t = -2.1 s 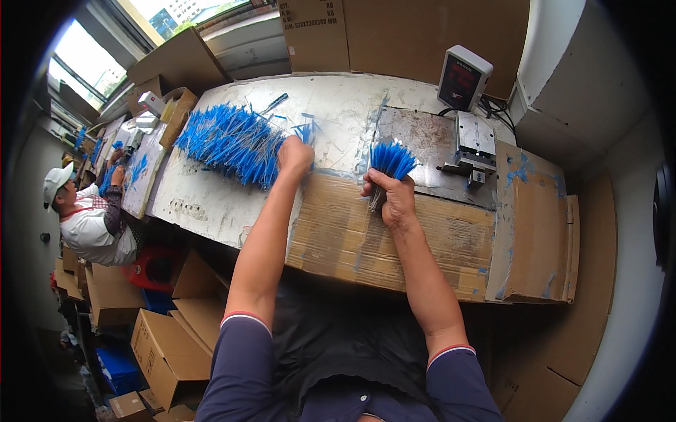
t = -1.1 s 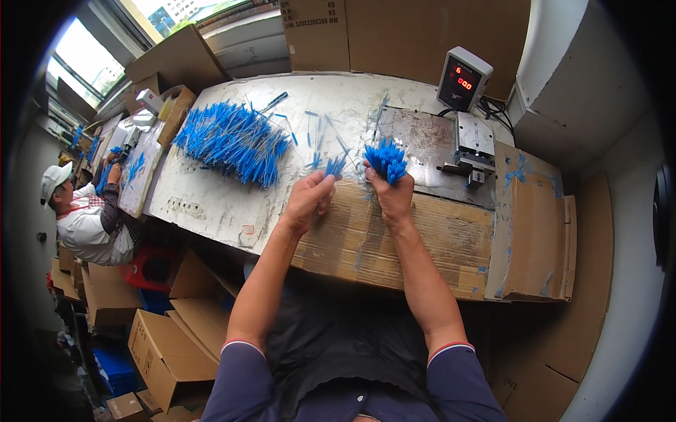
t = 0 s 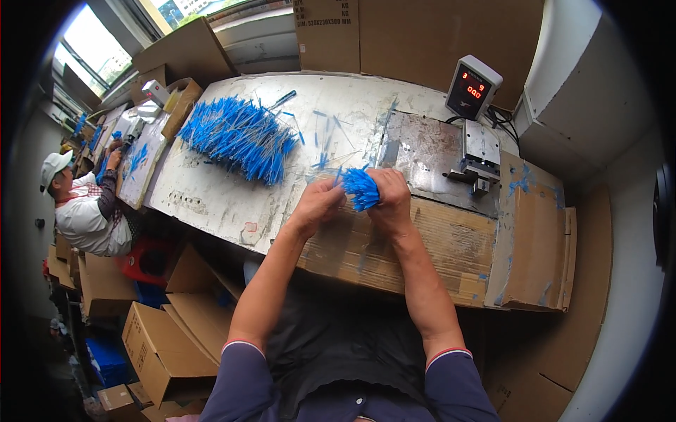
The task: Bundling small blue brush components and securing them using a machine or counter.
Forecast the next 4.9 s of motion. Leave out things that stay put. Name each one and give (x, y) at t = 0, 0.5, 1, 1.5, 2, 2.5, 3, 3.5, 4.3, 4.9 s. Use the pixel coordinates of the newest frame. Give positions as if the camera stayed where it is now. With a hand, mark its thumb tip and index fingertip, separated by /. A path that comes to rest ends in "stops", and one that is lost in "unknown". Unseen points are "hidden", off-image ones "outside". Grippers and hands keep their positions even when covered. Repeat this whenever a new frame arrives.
large bundle of blue brushes: (361, 189) (366, 188) (379, 176) (387, 172) (389, 173) (414, 171) (381, 178) (376, 175) (380, 179) (387, 172)
small bunch of blue brushes: (338, 179) (329, 172) (315, 162) (359, 185) (356, 182) (327, 170) (320, 160) (350, 168) hidden hidden
left hand: (345, 185)/(350, 191) (331, 180)/(335, 187) (319, 170)/(326, 176) (358, 192)/(360, 183) (356, 191)/(359, 194) (332, 178)/(339, 176) (333, 162)/(340, 162) (355, 169)/(365, 160) (380, 179)/(371, 148) (305, 148)/(302, 145)
right hand: (366, 186)/(367, 177) (369, 198)/(364, 191) (367, 190)/(365, 186) (368, 180)/(371, 174) (372, 179)/(373, 174) (394, 166)/(394, 166) (361, 184)/(363, 178) (359, 186)/(362, 168) (353, 194)/(358, 173) (366, 182)/(369, 172)

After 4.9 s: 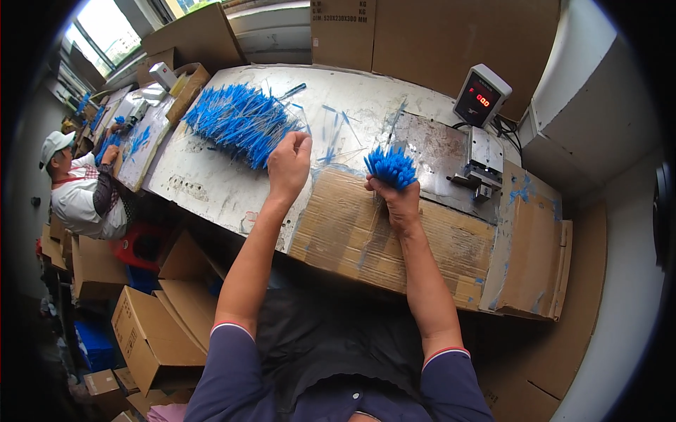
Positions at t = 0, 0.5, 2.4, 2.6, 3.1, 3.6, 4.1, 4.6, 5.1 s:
large bundle of blue brushes: (392, 171) (400, 169) (404, 171) (401, 168) (391, 171) (400, 167) (405, 168) (404, 168) (412, 169)
left hand: (312, 141)/(308, 138) (322, 155)/(313, 151) (316, 149)/(312, 147) (310, 144)/(307, 142) (364, 166)/(361, 163) (354, 148)/(351, 145) (319, 146)/(314, 143) (379, 180)/(373, 181) (344, 135)/(335, 127)
right hand: (370, 179)/(374, 170) (382, 173)/(384, 166) (385, 174)/(388, 167) (381, 173)/(383, 166) (378, 175)/(382, 167) (380, 173)/(383, 167) (384, 170)/(387, 165) (382, 173)/(388, 165) (393, 169)/(397, 165)

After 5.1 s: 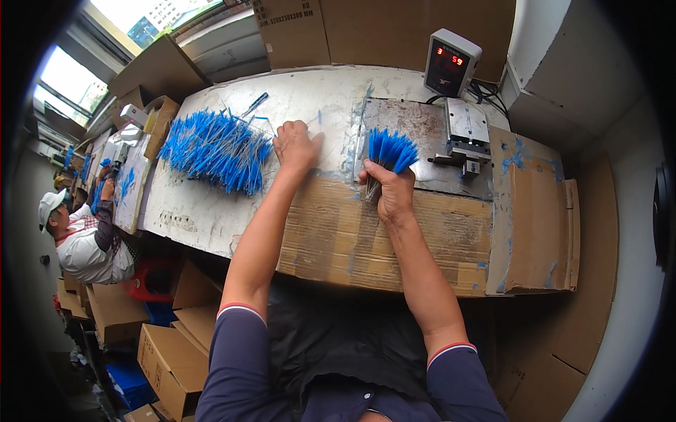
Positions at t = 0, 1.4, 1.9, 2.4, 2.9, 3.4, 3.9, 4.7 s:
large bundle of blue brushes: (389, 157) (374, 159) (359, 159) (361, 158) (368, 158) (372, 159) (374, 161) (391, 155)
single blue wire brush: (272, 138) (272, 138) (272, 138) (272, 138) (284, 134) (306, 107) (315, 96) (339, 124)
single blue wire brush: (260, 118) (260, 118) (260, 118) (257, 119) (266, 129) (275, 94) (307, 87) (337, 124)
left hand: (315, 135)/(304, 128) (296, 158)/(300, 153) (289, 134)/(291, 123) (240, 120)/(248, 117) (252, 120)/(255, 118) (263, 101)/(264, 100) (297, 92)/(299, 90) (333, 138)/(333, 135)
right hand: (367, 162)/(371, 157) (358, 168)/(361, 160) (348, 176)/(345, 166) (347, 180)/(347, 162) (350, 179)/(350, 163) (355, 174)/(355, 160) (358, 173)/(357, 163) (368, 159)/(373, 151)

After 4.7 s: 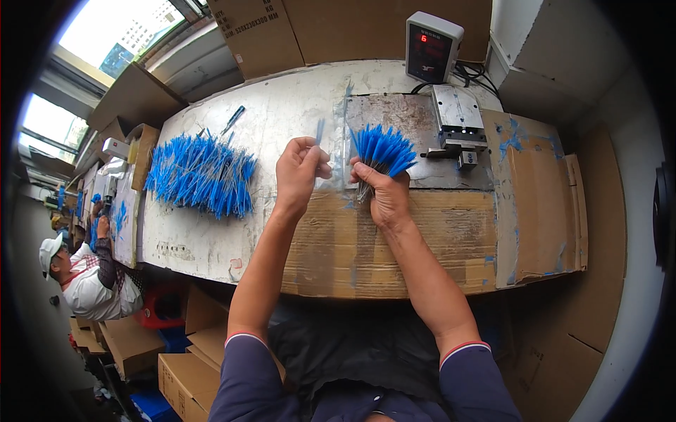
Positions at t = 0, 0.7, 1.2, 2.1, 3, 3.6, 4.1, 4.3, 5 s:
large bundle of blue brushes: (380, 157) (366, 160) (355, 168) (355, 167) (350, 167) (345, 189) (361, 189) (349, 194) (351, 177)
left hand: (316, 146)/(316, 143) (337, 169)/(336, 163) (317, 160)/(322, 156) (252, 160)/(252, 157) (344, 180)/(326, 151) (357, 202)/(344, 162) (372, 210)/(365, 172) (350, 200)/(336, 161) (328, 180)/(327, 175)
right hand: (356, 165)/(361, 155) (344, 176)/(348, 159) (338, 194)/(336, 171) (338, 188)/(337, 170) (335, 185)/(336, 172) (332, 215)/(327, 194) (338, 210)/(332, 178) (337, 208)/(332, 178) (334, 202)/(330, 179)

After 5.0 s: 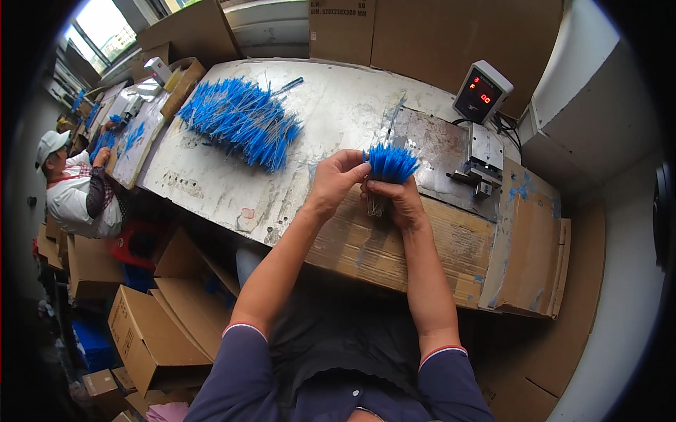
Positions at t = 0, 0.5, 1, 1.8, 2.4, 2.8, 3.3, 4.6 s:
large bundle of blue brushes: (389, 171) (392, 169) (417, 170) (486, 230) (490, 208) (496, 201) (495, 200) (494, 214)
left hand: (369, 166)/(368, 162) (359, 158)/(365, 163) (359, 150)/(362, 157) (359, 154)/(364, 160) (431, 153)/(427, 153) (436, 157)/(430, 157) (431, 159)/(429, 156) (458, 179)/(454, 176)
right hand: (368, 186)/(369, 166) (375, 180)/(378, 172) (398, 173)/(401, 169) (466, 233)/(472, 230) (472, 210)/(476, 209) (477, 203)/(479, 203) (478, 199)/(480, 201) (479, 213)/(478, 211)

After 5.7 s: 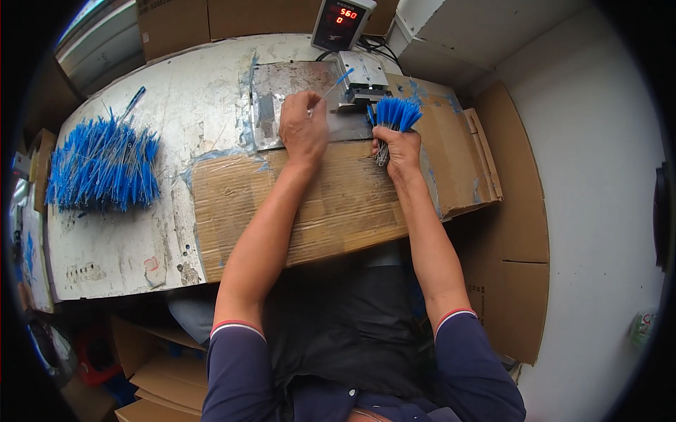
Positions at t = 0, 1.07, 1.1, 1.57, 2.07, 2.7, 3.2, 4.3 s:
few blue wire brushes: (340, 80) (362, 110) (362, 110) (360, 106) (352, 89) (365, 110) (366, 112) (354, 93)
left hand: (321, 101)/(316, 100) (344, 116)/(343, 113) (344, 116)/(343, 113) (334, 119)/(339, 113) (328, 104)/(326, 101) (347, 115)/(345, 114) (339, 122)/(343, 115) (329, 106)/(329, 104)

